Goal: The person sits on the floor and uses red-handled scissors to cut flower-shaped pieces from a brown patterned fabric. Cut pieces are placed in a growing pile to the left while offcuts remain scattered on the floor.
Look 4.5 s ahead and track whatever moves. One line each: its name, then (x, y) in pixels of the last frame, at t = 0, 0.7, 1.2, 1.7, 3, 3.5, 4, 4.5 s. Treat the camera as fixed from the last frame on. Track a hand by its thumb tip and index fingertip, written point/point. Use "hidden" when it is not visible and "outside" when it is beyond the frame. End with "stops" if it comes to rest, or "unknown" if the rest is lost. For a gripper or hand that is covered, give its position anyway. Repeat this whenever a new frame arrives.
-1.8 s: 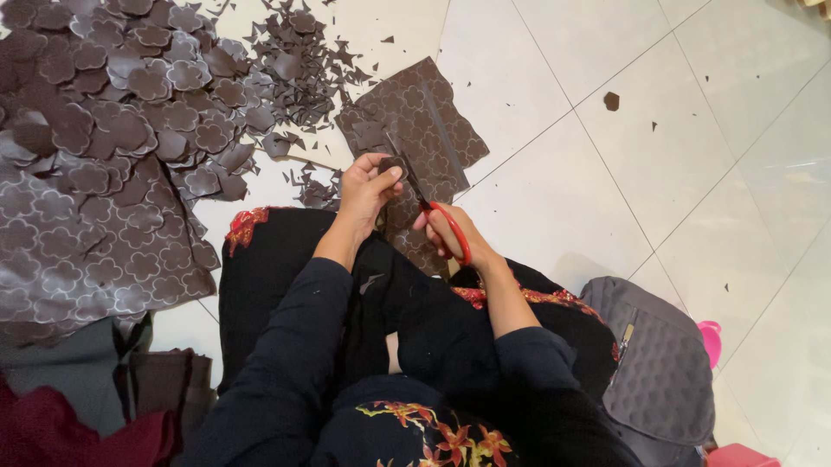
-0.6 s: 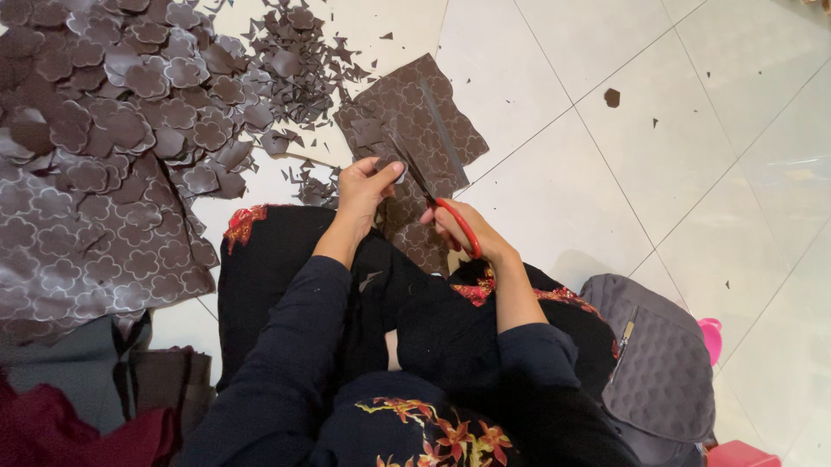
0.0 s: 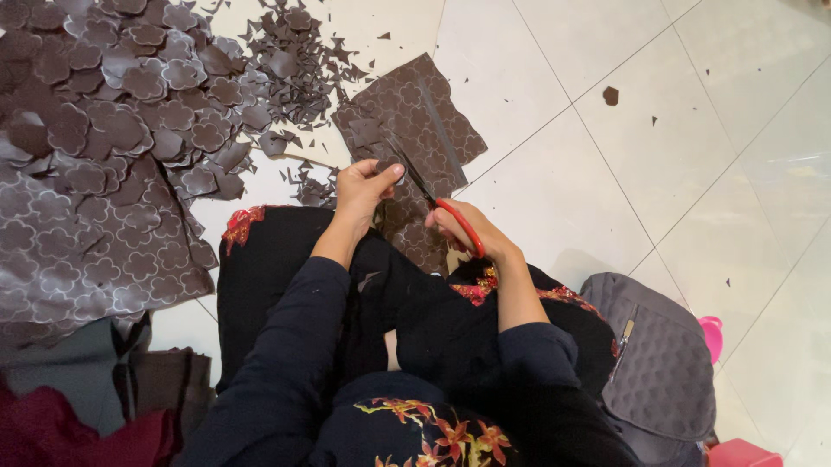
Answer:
red-handled scissors: (432, 202) (449, 184) (454, 179) (453, 174) (457, 172) (497, 163) (499, 162) (493, 164)
brown patterned fabric sheet: (413, 226) (413, 226) (413, 226) (422, 223) (398, 145) (432, 152) stops
brown fabric flower piece: (388, 166) (362, 141) hidden hidden hidden hidden hidden hidden
left hand: (400, 168)/(394, 172) (361, 153)/(359, 144) (210, 117)/(176, 90) (397, 197)/(404, 180) (386, 177)/(377, 148) (369, 152)/(381, 160) (394, 225)/(402, 209) (396, 235)/(399, 229)
right hand: (435, 211)/(433, 227) (440, 193)/(445, 212) (440, 186)/(449, 205) (439, 186)/(453, 207) (437, 181)/(428, 187) (468, 173)/(477, 170) stops

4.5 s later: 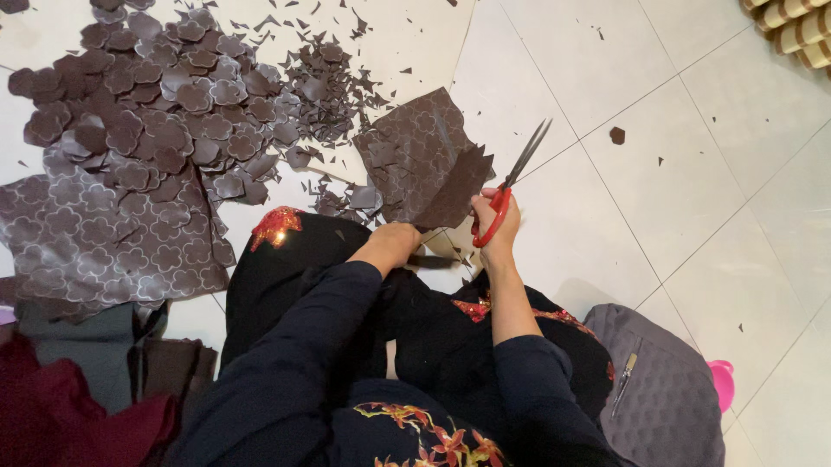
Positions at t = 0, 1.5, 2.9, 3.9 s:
red-handled scissors: (503, 189) (480, 190) (415, 221) (420, 220)
left hand: (406, 252)/(410, 247) (390, 184)/(394, 168) (391, 174)/(381, 135) (396, 180)/(386, 136)
right hand: (476, 198)/(485, 193) (454, 198)/(459, 198) (416, 223)/(414, 249) (422, 219)/(420, 251)

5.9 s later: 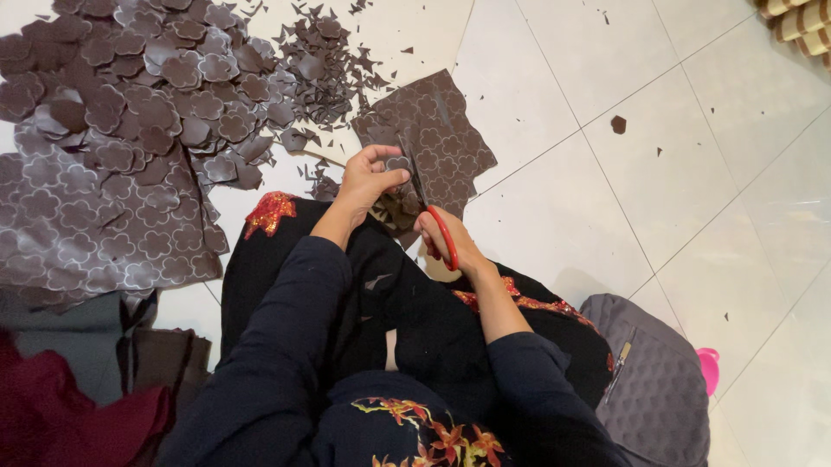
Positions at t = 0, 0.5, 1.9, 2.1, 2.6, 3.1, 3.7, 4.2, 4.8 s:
left hand: (405, 175)/(400, 153) (405, 175)/(400, 155) (408, 174)/(404, 175) (409, 174)/(406, 174) (403, 172)/(400, 174) (396, 166)/(396, 164) (400, 171)/(396, 176) stops
right hand: (423, 213)/(420, 230) (425, 212)/(427, 233) (422, 212)/(417, 227) (427, 211)/(421, 230) (434, 210)/(433, 233) (435, 213)/(439, 233) (434, 214)/(424, 229) (433, 208)/(430, 233) (434, 212)/(432, 236)

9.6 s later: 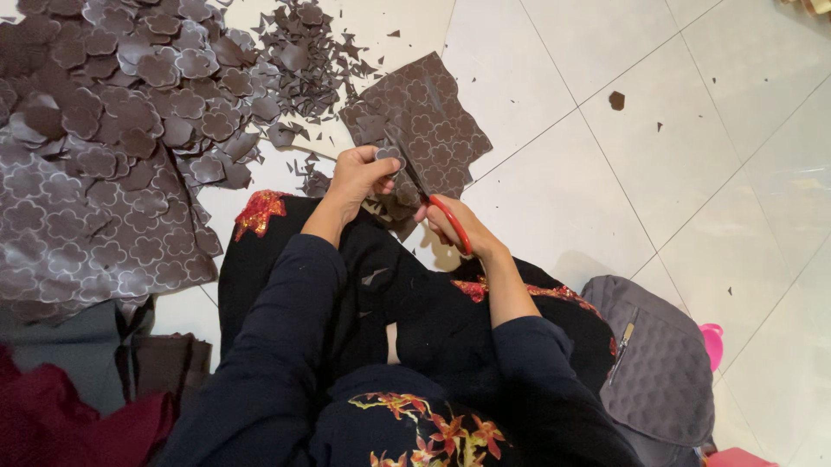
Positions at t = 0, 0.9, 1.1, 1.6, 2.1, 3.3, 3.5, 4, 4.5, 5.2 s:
red-handled scissors: (426, 198) (434, 194) (434, 195) (429, 198) (432, 200) (479, 162) (480, 158) (487, 159) (468, 164) (454, 164)
brown fabric flower piece: (388, 158) (386, 152) (390, 153) (391, 156) (389, 157) (166, 96) (123, 84) stops
left hand: (396, 162)/(393, 165) (395, 164)/(390, 160) (393, 163)/(393, 164) (393, 162)/(391, 167) (392, 163)/(392, 168) (201, 85)/(200, 82) (218, 83)/(167, 62) (386, 184)/(389, 153) (403, 172)/(413, 166) (401, 178)/(399, 176)
right hand: (428, 210)/(422, 220) (433, 201)/(433, 219) (433, 203)/(428, 219) (429, 205)/(427, 222) (433, 203)/(438, 227) (498, 159)/(459, 186) (500, 156)/(457, 182) (510, 157)/(463, 180) (449, 164)/(442, 179) (428, 183)/(436, 179)

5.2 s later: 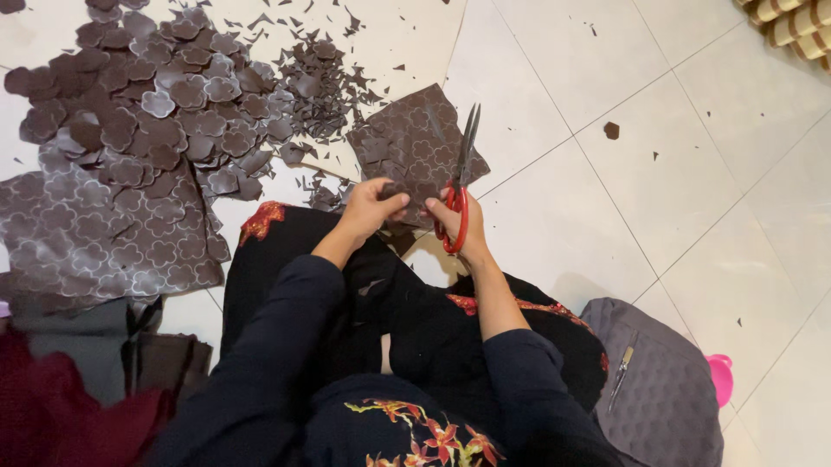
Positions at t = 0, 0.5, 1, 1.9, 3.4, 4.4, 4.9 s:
red-handled scissors: (456, 184) (415, 212) (417, 213) (423, 213) stops
brown fabric flower piece: (408, 202) (378, 172) (384, 174) (387, 176) (386, 171) (398, 173) (397, 172)
left hand: (405, 196)/(404, 195) (380, 167)/(377, 163) (395, 173)/(391, 165) (398, 176)/(393, 165) (390, 175)/(389, 170) (400, 183)/(401, 181) (399, 180)/(399, 175)
right hand: (431, 201)/(438, 198) (413, 217)/(406, 229) (415, 217)/(407, 235) (421, 214)/(420, 240) (426, 212)/(417, 238) (433, 207)/(424, 238) (434, 207)/(430, 238)

